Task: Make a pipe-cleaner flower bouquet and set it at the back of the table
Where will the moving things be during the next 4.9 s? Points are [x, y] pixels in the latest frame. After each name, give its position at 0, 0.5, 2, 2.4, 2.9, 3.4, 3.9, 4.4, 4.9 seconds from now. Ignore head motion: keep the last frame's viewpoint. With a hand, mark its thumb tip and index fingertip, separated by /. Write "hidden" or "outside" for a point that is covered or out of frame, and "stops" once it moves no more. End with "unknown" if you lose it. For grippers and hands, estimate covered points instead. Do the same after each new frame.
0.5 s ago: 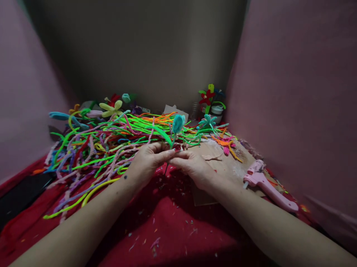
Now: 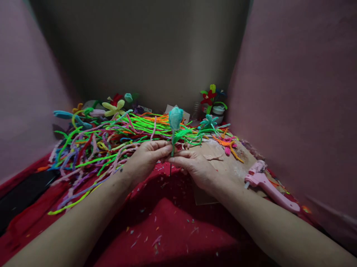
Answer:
teal pipe-cleaner tulip with green leaf: [175, 132] [171, 133] [168, 134] [170, 138] [173, 144] [176, 158] [177, 157] [179, 156] [179, 156]
tape roll with white core: [181, 166] [178, 167] [181, 167] [181, 169] [182, 172] [182, 174] [184, 173] stops
red and yellow handled scissors: [127, 168] [127, 168] [127, 168] [127, 168] [127, 168] [127, 168] [122, 192] [106, 237] [151, 227]
left hand: [176, 148]/[174, 156] [178, 151]/[174, 154] [172, 148]/[169, 151] [178, 153]/[171, 155] [170, 156]/[175, 157] [165, 153]/[163, 161] [115, 195]/[120, 190] [125, 238]/[130, 224] [164, 232]/[163, 234]
right hand: [167, 161]/[165, 162] [169, 160]/[168, 166] [173, 165]/[175, 170] [171, 161]/[172, 170] [168, 162]/[171, 178] [174, 169]/[173, 178] [174, 168]/[172, 173] stops

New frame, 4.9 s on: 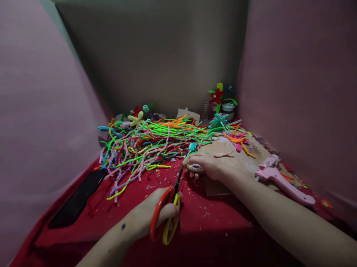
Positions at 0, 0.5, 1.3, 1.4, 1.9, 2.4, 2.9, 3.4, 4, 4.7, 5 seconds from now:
teal pipe-cleaner tulip with green leaf: [190, 154] [190, 154] [189, 154] [189, 154] [190, 156] [189, 154] [191, 150] [192, 150] [192, 150] [177, 135] [177, 134]
tape roll with white core: [195, 168] [195, 168] [196, 167] [196, 167] [197, 167] [195, 164] [195, 163] [197, 160] hidden hidden hidden
red and yellow handled scissors: [170, 205] [174, 200] [169, 197] [164, 200] [146, 188] [142, 174] stops
left hand: [180, 211]/[180, 213] [186, 202]/[181, 203] [181, 200]/[174, 204] [177, 204]/[171, 210] [146, 187]/[149, 182] [184, 162]/[187, 160] [186, 164]/[188, 163] [190, 171]/[188, 169] [189, 164]/[183, 169] [183, 150]/[182, 157] [186, 159]/[187, 155]
right hand: [187, 164]/[184, 167] [188, 165]/[187, 170] [188, 165]/[187, 170] [189, 163]/[186, 168] [189, 163]/[185, 169] [189, 160]/[185, 165] [189, 160]/[189, 164] [191, 161]/[184, 161] [202, 172]/[201, 170] [182, 165]/[183, 169] [183, 165]/[185, 169]

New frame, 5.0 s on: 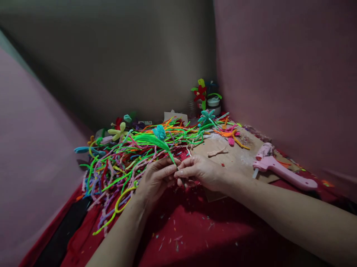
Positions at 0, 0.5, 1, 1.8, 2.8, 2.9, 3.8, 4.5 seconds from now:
teal pipe-cleaner tulip with green leaf: [163, 142] [164, 142] [160, 142] [159, 151] [159, 158] [158, 159] [164, 161] [178, 167]
left hand: [178, 168]/[179, 163] [181, 169]/[182, 167] [177, 166]/[179, 160] [169, 163]/[166, 163] [146, 159]/[143, 155] [145, 160]/[144, 159] [168, 166]/[174, 166] [179, 174]/[178, 183]
right hand: [176, 176]/[179, 180] [177, 180]/[180, 180] [177, 176]/[180, 177] [175, 178]/[180, 181] [177, 180]/[179, 185] [177, 180]/[178, 185] [174, 173]/[172, 174] [184, 154]/[180, 160]

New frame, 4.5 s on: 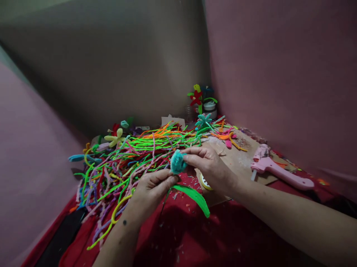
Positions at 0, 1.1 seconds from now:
pink hot glue gun: [274, 169] [267, 164]
left hand: [178, 179]/[177, 189] [173, 174]/[175, 174]
right hand: [182, 158]/[178, 164] [273, 168]/[267, 151]

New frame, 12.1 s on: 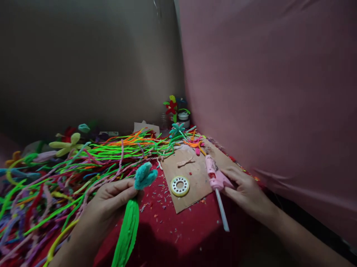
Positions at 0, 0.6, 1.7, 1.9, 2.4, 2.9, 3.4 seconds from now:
teal pipe-cleaner tulip with green leaf: [140, 187] [147, 185] [156, 185] [156, 183] [154, 190] [153, 202] [152, 206]
pink hot glue gun: [216, 177] [220, 165] [226, 169] stops
left hand: [140, 189]/[140, 184] [145, 188]/[146, 190] [150, 184]/[148, 170] [155, 182]/[151, 170] [156, 181]/[150, 173] [156, 182]/[150, 181] [159, 184]/[154, 183]
right hand: [220, 184]/[215, 176] [218, 169]/[214, 163] [161, 178]/[160, 169] [160, 181]/[163, 170] [162, 177]/[156, 173] [159, 185]/[151, 179] [158, 185]/[157, 185]

